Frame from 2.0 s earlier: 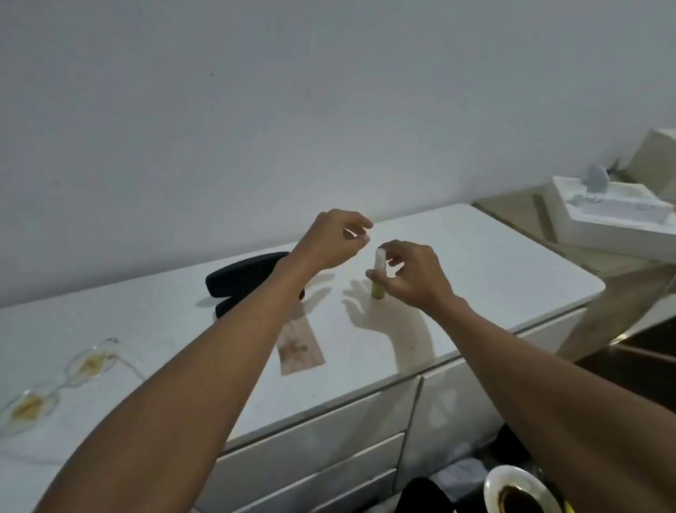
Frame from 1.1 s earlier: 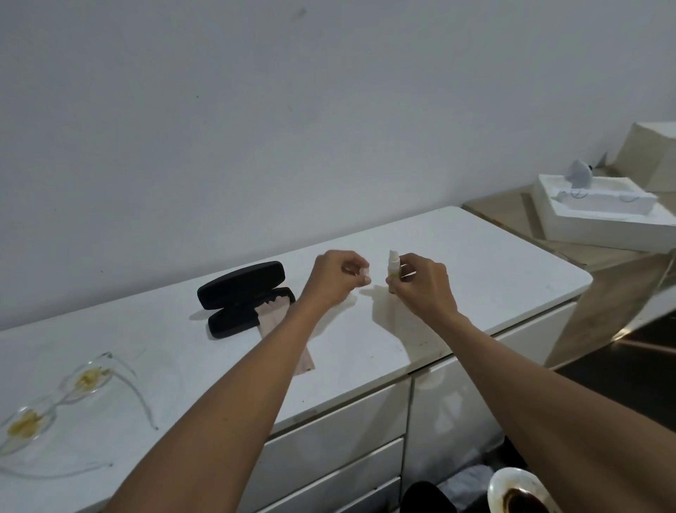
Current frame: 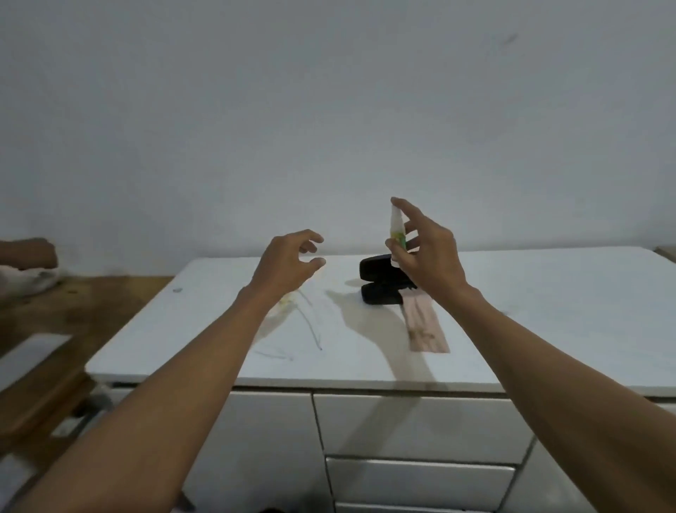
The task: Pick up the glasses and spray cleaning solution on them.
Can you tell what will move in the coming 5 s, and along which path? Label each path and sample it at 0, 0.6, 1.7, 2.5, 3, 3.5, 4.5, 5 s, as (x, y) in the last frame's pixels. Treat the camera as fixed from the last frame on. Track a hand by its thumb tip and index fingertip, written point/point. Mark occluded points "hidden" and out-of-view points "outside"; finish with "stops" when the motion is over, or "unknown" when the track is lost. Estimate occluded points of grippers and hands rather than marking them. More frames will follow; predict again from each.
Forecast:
small spray bottle with green label: (398, 234) (336, 269) (338, 295) (328, 300) (308, 276) (306, 268) (310, 265) (272, 275)
clear-framed glasses: (287, 305) (261, 308) (263, 284) (267, 288) (265, 271) (266, 267) (268, 261) (269, 260)
left hand: (323, 262)/(321, 246) (236, 330)/(242, 322) (235, 285)/(237, 279) (236, 285)/(238, 281) (238, 275)/(237, 270) (238, 268)/(237, 265) (240, 263)/(239, 261) (240, 261)/(238, 260)
right hand: (392, 240)/(395, 199) (336, 280)/(324, 242) (334, 296)/(324, 272) (321, 296)/(308, 277) (307, 280)/(300, 255) (306, 271)/(301, 245) (309, 267)/(306, 244) (272, 278)/(264, 252)

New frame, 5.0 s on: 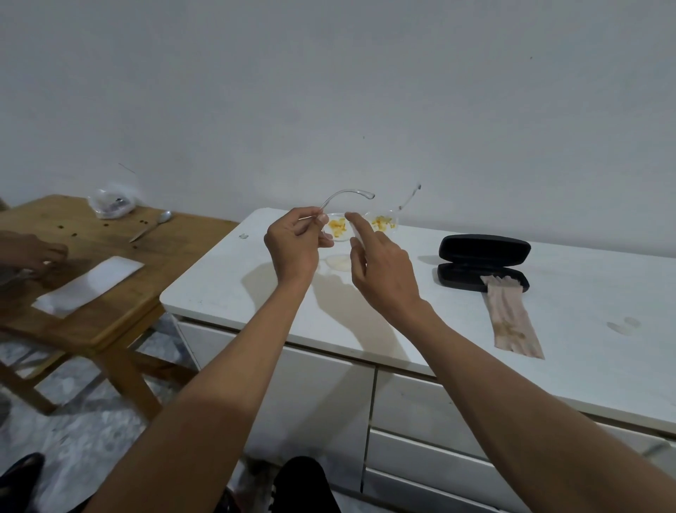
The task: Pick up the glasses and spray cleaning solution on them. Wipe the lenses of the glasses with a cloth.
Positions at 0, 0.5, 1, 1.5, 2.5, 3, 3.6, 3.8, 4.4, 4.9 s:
small spray bottle with green label: (356, 237) (360, 236) (407, 246) (410, 239) (370, 241) (408, 244) (665, 270) outside outside outside
clear-framed glasses: (360, 220) (361, 221) (353, 210) (363, 208) (370, 205) (376, 204) (457, 232) (474, 238) (472, 239) (459, 242)
left hand: (322, 217)/(320, 215) (323, 219)/(321, 216) (315, 213)/(310, 208) (326, 208)/(321, 203) (332, 204)/(326, 198) (338, 203)/(333, 198) (421, 226)/(416, 221) (438, 232)/(434, 226) (436, 234)/(431, 228) (424, 236)/(421, 230)
right hand: (356, 241)/(350, 210) (360, 237)/(355, 216) (412, 230)/(404, 221) (407, 225)/(403, 210) (368, 223)/(360, 216) (408, 232)/(401, 227) (650, 268)/(668, 257) outside (632, 283)/(655, 260) (506, 339)/(493, 322)

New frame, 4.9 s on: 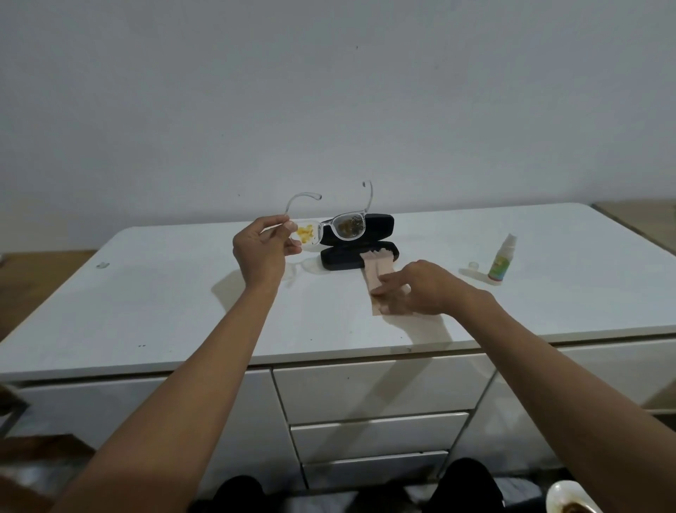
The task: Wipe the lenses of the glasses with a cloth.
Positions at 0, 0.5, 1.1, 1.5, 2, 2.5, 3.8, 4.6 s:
clear-framed glasses: (325, 226) (319, 227) (317, 224) (312, 218) (292, 225) (307, 205) (309, 194) (280, 216)
pinkish-beige cleaning cloth: (381, 282) (372, 272) (340, 237) (333, 228) (313, 243) (326, 216) (322, 203) (303, 234)
left hand: (292, 227)/(288, 222) (283, 227)/(280, 223) (279, 225)/(276, 223) (276, 218)/(272, 218) (250, 226)/(247, 223) (262, 207)/(262, 211) (267, 192)/(266, 198) (232, 215)/(231, 217)
right hand: (383, 306)/(373, 293) (382, 268)/(377, 278) (348, 205)/(338, 211) (338, 207)/(339, 201) (316, 227)/(313, 229) (342, 192)/(342, 190) (328, 181)/(331, 180) (307, 219)/(307, 226)

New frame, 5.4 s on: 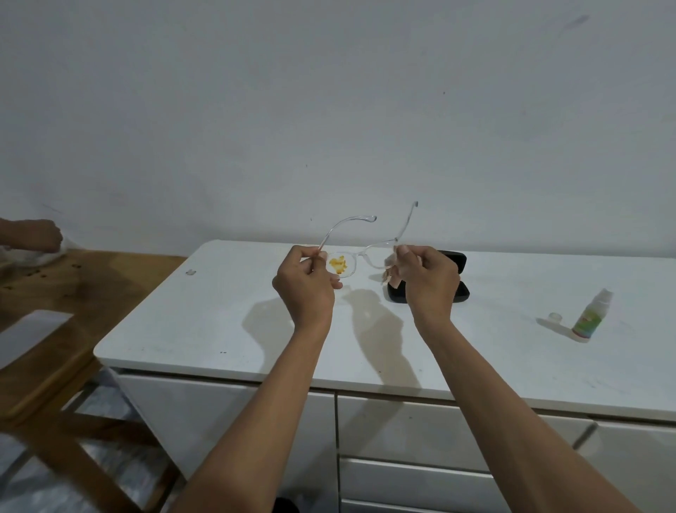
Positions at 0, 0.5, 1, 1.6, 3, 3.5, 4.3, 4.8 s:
clear-framed glasses: (359, 255) (376, 253) (374, 246) (370, 247) (373, 230) (372, 213) (356, 240) (302, 231)
pinkish-beige cleaning cloth: (392, 272) (353, 268) (350, 263) (342, 275) (351, 259) (358, 236) (335, 277) (362, 279)
left hand: (319, 256)/(320, 261) (335, 258)/(337, 263) (333, 252)/(334, 254) (322, 256)/(325, 255) (333, 243)/(334, 246) (338, 237)/(337, 243) (312, 251)/(310, 252) (272, 254)/(274, 253)
right hand: (402, 247)/(393, 260) (358, 254)/(352, 255) (358, 259)/(358, 250) (341, 264)/(335, 263) (362, 251)/(355, 246) (350, 234)/(349, 228) (338, 260)/(334, 266) (372, 264)/(367, 271)

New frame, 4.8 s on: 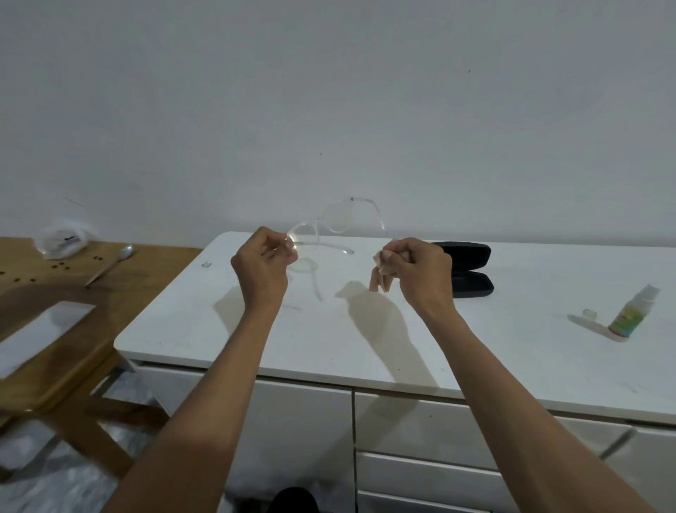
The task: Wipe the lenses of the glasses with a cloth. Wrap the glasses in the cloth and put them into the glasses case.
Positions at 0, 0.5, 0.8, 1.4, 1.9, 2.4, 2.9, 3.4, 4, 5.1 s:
clear-framed glasses: (318, 224) (315, 274) (301, 278) (305, 283) stops
pinkish-beige cleaning cloth: (380, 273) (391, 271) (386, 272) (406, 246) (494, 256) (451, 247) (457, 259) (468, 272) (453, 262) (447, 347)
left hand: (287, 247)/(289, 246) (280, 286)/(281, 286) (268, 291)/(268, 289) (393, 232)/(387, 234) (464, 199)/(457, 207) (478, 199)/(463, 201) (435, 225)/(444, 224) (444, 245)/(444, 242) (420, 225)/(423, 227) (430, 325)/(421, 307)
right hand: (391, 258)/(385, 265) (405, 255)/(398, 259) (395, 260)/(390, 266) (419, 221)/(413, 228) (487, 204)/(492, 208) (480, 207)/(479, 212) (508, 219)/(493, 214) (525, 221)/(511, 231) (504, 231)/(500, 230) (476, 320)/(467, 305)

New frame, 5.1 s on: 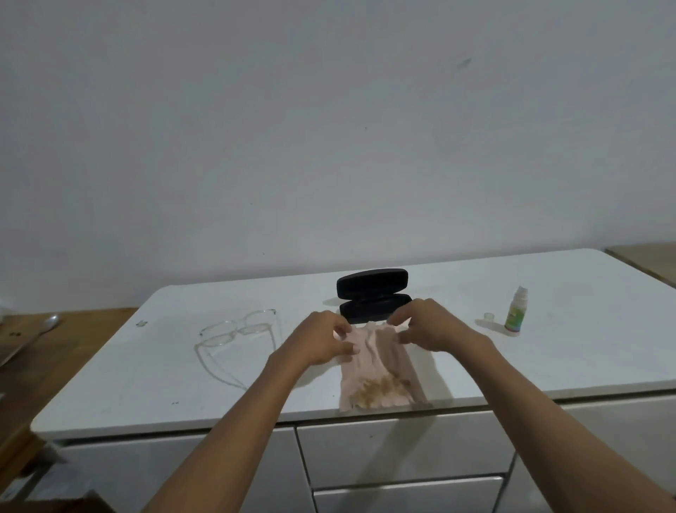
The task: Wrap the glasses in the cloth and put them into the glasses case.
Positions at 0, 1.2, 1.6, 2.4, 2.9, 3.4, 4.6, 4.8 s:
clear-framed glasses: (239, 327) (239, 327) (239, 327) (276, 325) (360, 346) (370, 352) stops
left hand: (359, 349)/(351, 333) (317, 330)/(312, 313) (189, 371)/(214, 339) (253, 307)/(254, 304) (333, 318)/(335, 315) (339, 333)/(340, 329) (354, 402)/(356, 394) (347, 385)/(348, 386)
right hand: (399, 337)/(391, 325) (343, 338)/(343, 325) (283, 339)/(270, 317) (327, 292)/(323, 289) (412, 305)/(403, 299) (409, 322)/(406, 320) (417, 388)/(407, 385) (414, 367)/(407, 371)

